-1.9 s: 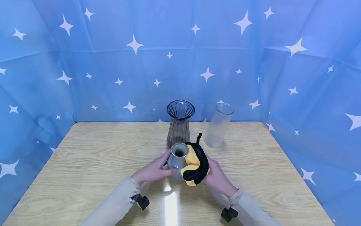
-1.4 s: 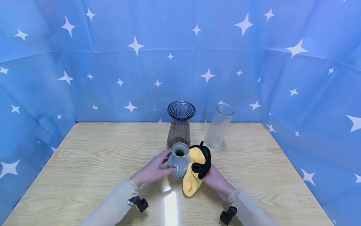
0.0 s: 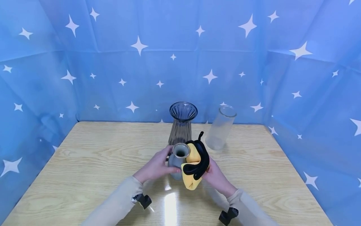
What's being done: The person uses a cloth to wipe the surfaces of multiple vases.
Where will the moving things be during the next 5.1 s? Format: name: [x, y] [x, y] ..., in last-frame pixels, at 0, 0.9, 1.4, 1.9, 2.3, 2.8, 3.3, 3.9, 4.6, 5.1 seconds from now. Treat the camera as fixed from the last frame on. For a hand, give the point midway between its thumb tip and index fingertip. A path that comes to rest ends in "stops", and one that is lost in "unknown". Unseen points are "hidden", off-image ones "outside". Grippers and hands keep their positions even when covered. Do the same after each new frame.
small gray ceramic vase: [178, 162] [177, 161] [178, 164] [179, 163] [180, 162] [178, 163] [179, 163] [179, 163] [169, 159] [162, 157]
yellow and black cloth: [195, 163] [194, 165] [196, 159] [196, 165] [196, 168] [194, 158] [196, 160] [198, 167] [202, 168] [208, 168]
left hand: [184, 161] [180, 161] [180, 161] [180, 161] [182, 158] [187, 159] [186, 156] [188, 162] [177, 159] [170, 156]
right hand: [198, 163] [196, 165] [200, 159] [198, 168] [197, 168] [197, 161] [198, 165] [203, 170] [209, 169] [215, 165]

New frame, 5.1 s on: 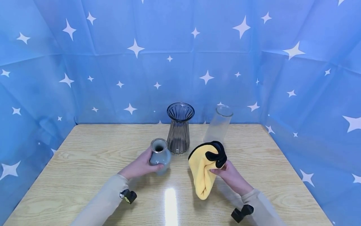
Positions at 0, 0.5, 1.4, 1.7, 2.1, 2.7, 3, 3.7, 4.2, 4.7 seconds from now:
small gray ceramic vase: [160, 157] [155, 152] [134, 131] stops
yellow and black cloth: [205, 167] [210, 168] [213, 168] [213, 168] [212, 168] [214, 170] [214, 171] stops
left hand: [168, 156] [162, 149] [140, 127] [137, 127] [132, 130] [141, 148] [156, 152] [171, 125] [184, 119] [185, 123]
right hand: [212, 164] [217, 165] [220, 166] [221, 165] [219, 166] [221, 168] [221, 169] [220, 170] stops

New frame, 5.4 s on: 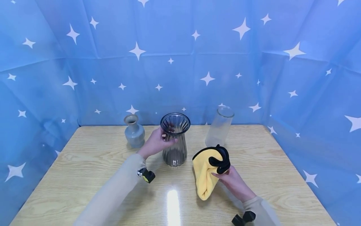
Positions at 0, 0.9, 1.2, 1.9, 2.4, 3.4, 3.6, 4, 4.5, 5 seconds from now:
yellow and black cloth: [209, 169] [194, 165] [185, 165] [178, 161] [178, 162] [181, 147] [182, 154] [183, 161] [184, 164] [183, 161]
left hand: [181, 135] [180, 139] [180, 139] [180, 139] [180, 139] [175, 140] [178, 138] stops
right hand: [216, 167] [198, 164] [188, 161] [191, 158] [187, 156] [189, 140] [189, 147] [190, 152] [190, 158] [191, 153]

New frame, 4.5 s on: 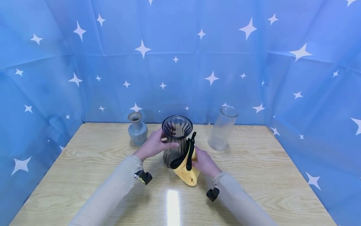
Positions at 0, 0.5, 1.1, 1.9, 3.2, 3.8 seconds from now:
yellow and black cloth: [187, 163] [185, 160] [189, 142] [191, 152] [186, 142] [190, 150]
right hand: [192, 157] [194, 153] [199, 134] [197, 146] [198, 133] [198, 142]

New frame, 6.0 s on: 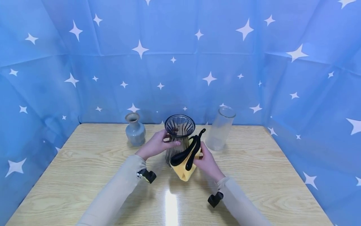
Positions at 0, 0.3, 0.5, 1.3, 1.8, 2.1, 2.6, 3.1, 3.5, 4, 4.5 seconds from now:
yellow and black cloth: [187, 159] [188, 163] [187, 163] [193, 138] [187, 145] [185, 157] [184, 160] [189, 143] [194, 142] [191, 154] [191, 162]
right hand: [195, 151] [197, 154] [196, 154] [203, 132] [194, 139] [195, 152] [190, 156] [194, 137] [199, 137] [196, 147] [196, 152]

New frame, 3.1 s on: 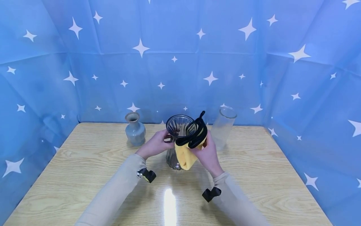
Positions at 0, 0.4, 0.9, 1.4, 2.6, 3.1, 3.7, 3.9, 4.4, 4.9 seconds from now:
yellow and black cloth: [190, 143] [195, 143] [192, 155] [191, 163] [190, 155] [191, 163] [191, 148] [195, 140] [192, 143] [192, 156]
right hand: [195, 138] [200, 138] [197, 148] [197, 153] [196, 148] [196, 154] [197, 138] [200, 134] [198, 139] [196, 148]

